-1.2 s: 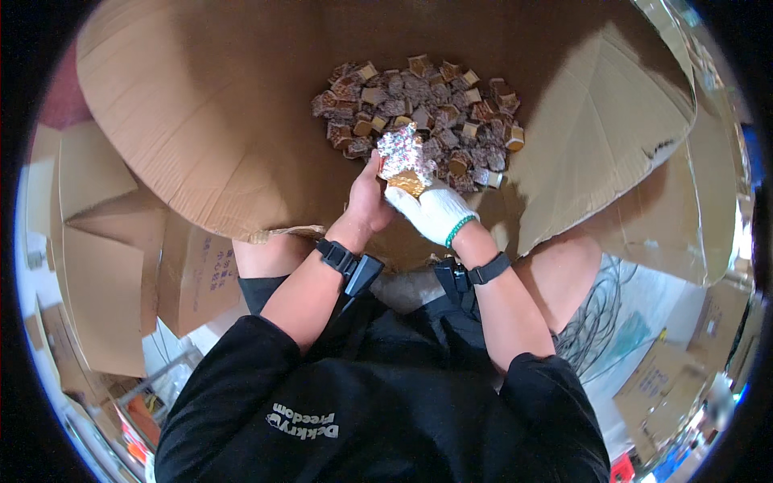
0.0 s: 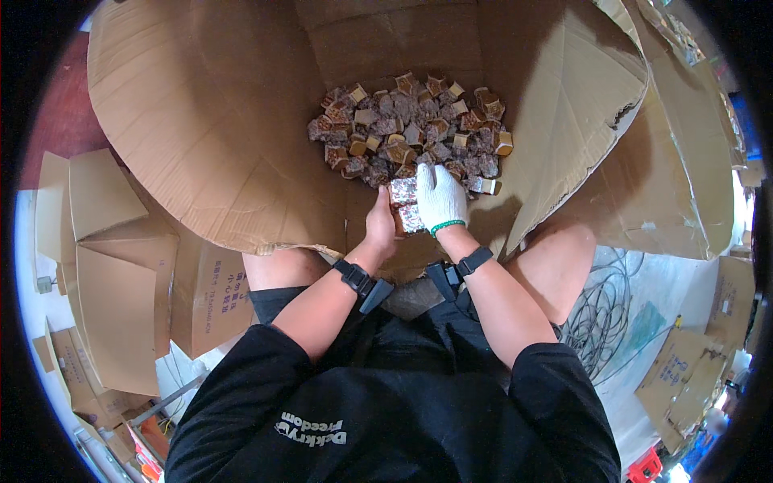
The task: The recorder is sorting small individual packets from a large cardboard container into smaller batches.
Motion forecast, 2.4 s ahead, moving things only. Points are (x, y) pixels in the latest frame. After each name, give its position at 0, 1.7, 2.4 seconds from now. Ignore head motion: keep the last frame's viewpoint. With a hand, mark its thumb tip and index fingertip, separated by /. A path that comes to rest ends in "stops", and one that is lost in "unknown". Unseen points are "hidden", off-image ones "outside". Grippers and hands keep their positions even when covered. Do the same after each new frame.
bunch of shiny brown foil packets: (406, 205) (417, 207) (404, 189)
left hand: (383, 186)/(403, 186) (391, 182)/(417, 185) (393, 172)/(426, 175)
right hand: (423, 167)/(429, 181) (441, 171)/(425, 181) (393, 214)/(425, 141)

